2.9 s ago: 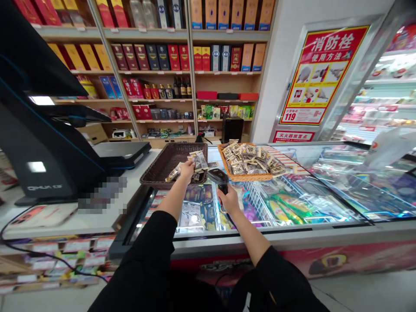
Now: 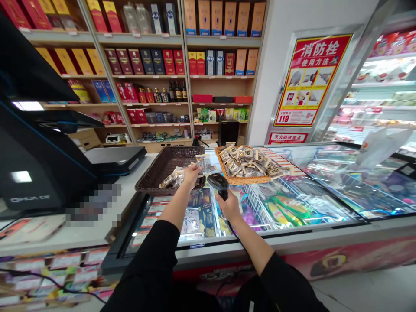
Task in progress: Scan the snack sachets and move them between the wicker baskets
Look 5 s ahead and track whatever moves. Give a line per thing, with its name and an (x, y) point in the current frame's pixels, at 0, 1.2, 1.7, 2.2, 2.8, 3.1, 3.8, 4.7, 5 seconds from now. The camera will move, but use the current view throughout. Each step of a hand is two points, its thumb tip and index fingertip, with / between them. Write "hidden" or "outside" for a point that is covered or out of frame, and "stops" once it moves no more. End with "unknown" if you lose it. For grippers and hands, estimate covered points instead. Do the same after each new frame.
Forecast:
black handheld barcode scanner: (220, 186) (233, 188) (261, 183) (258, 182) (261, 183) (234, 184) (225, 188) (260, 182) (261, 182)
small snack sachet: (202, 164) (194, 168) hidden hidden hidden hidden hidden hidden hidden
small snack sachet: hidden hidden hidden (228, 155) (222, 156) (202, 163) (204, 164) hidden hidden
left hand: (206, 167)/(203, 164) (191, 172)/(188, 158) (236, 168)/(237, 164) (235, 164)/(232, 161) (224, 159)/(221, 153) (207, 165)/(204, 164) (204, 167)/(202, 164) (230, 171)/(232, 167) (237, 174)/(235, 168)
right hand: (217, 195)/(218, 195) (229, 190)/(231, 195) (257, 183)/(259, 187) (253, 183)/(254, 186) (256, 184)/(258, 188) (230, 192)/(232, 194) (222, 197)/(222, 196) (255, 183)/(258, 187) (256, 183)/(258, 188)

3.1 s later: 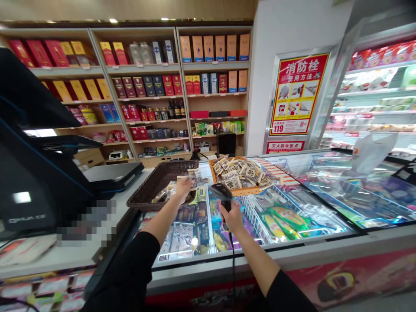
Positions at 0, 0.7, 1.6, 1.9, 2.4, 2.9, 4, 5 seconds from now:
black handheld barcode scanner: (224, 197) (215, 201) (250, 194) (251, 193) (252, 196) (224, 197) (222, 201) (224, 201)
small snack sachet: hidden hidden (228, 183) (230, 181) (210, 174) (193, 183) stops
left hand: (198, 179)/(196, 177) (196, 181)/(195, 178) (221, 183)/(224, 179) (229, 186)/(228, 180) (209, 176)/(208, 171) (194, 181)/(191, 179) (193, 184)/(194, 180) (186, 185)/(191, 180)
right hand: (220, 205)/(222, 207) (212, 210)/(213, 210) (245, 195)/(249, 199) (246, 195)/(249, 200) (246, 197)/(249, 202) (218, 200)/(221, 204) (217, 208)/(217, 209) (219, 206)/(220, 211)

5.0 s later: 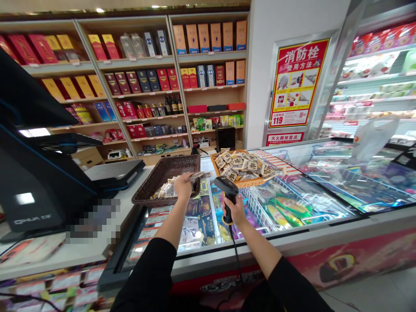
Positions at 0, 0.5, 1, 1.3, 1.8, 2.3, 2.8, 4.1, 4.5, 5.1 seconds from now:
black handheld barcode scanner: (228, 192) (243, 188) (246, 184) (246, 180) (254, 181) (252, 183) (220, 188) (254, 182) (252, 182) (219, 188)
small snack sachet: hidden hidden hidden hidden (231, 170) (223, 176) (199, 171) hidden hidden hidden
small snack sachet: hidden hidden hidden hidden hidden hidden hidden (227, 163) (217, 167) (193, 169)
left hand: (189, 179)/(194, 174) (203, 185)/(203, 181) (185, 195)/(187, 176) (190, 176)/(189, 164) (233, 176)/(231, 171) (225, 178)/(221, 181) (203, 171)/(202, 170) (232, 163)/(231, 162) (221, 164)/(217, 165) (198, 168)/(197, 168)
right hand: (224, 197)/(225, 202) (238, 190)/(241, 194) (242, 186)/(244, 191) (241, 184)/(243, 187) (249, 182)/(251, 186) (248, 184)/(250, 189) (219, 197)/(221, 198) (249, 183)/(252, 188) (248, 183)/(250, 187) (217, 195)/(220, 198)

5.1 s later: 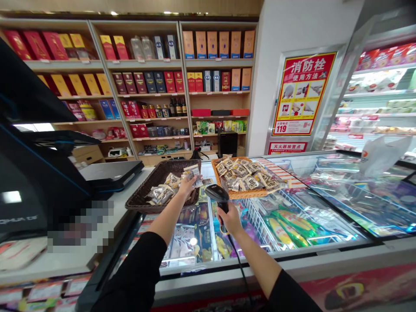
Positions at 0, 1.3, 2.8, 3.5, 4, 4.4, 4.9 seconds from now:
black handheld barcode scanner: (220, 198) (257, 196) (215, 199) (234, 194) (252, 194) (251, 193) (214, 199)
left hand: (199, 174)/(197, 174) (220, 179)/(226, 172) (193, 177)/(190, 175) (186, 182)/(187, 170) (241, 181)/(233, 179) unknown
right hand: (216, 206)/(219, 209) (250, 197)/(253, 202) (213, 210)/(215, 210) (229, 198)/(232, 202) (248, 194)/(250, 197) (246, 195)/(249, 199) (211, 209)/(213, 210)

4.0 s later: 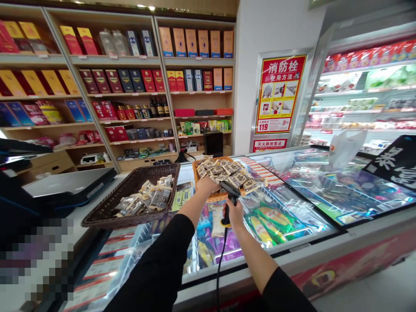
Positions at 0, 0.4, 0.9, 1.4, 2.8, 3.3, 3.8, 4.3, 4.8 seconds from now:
black handheld barcode scanner: (230, 197) (229, 197) (189, 207) (190, 208) (227, 198) (198, 206) (195, 210) (193, 211) (200, 212)
small snack sachet: hidden hidden hidden hidden (205, 185) (170, 184) (172, 185) (173, 185) (170, 184)
right hand: (225, 197)/(229, 201) (223, 199)/(227, 203) (185, 219)/(188, 220) (187, 220)/(190, 219) (222, 200)/(225, 202) (194, 216)/(197, 217) (191, 222)/(193, 219) (189, 223)/(193, 223) (194, 221)/(198, 224)

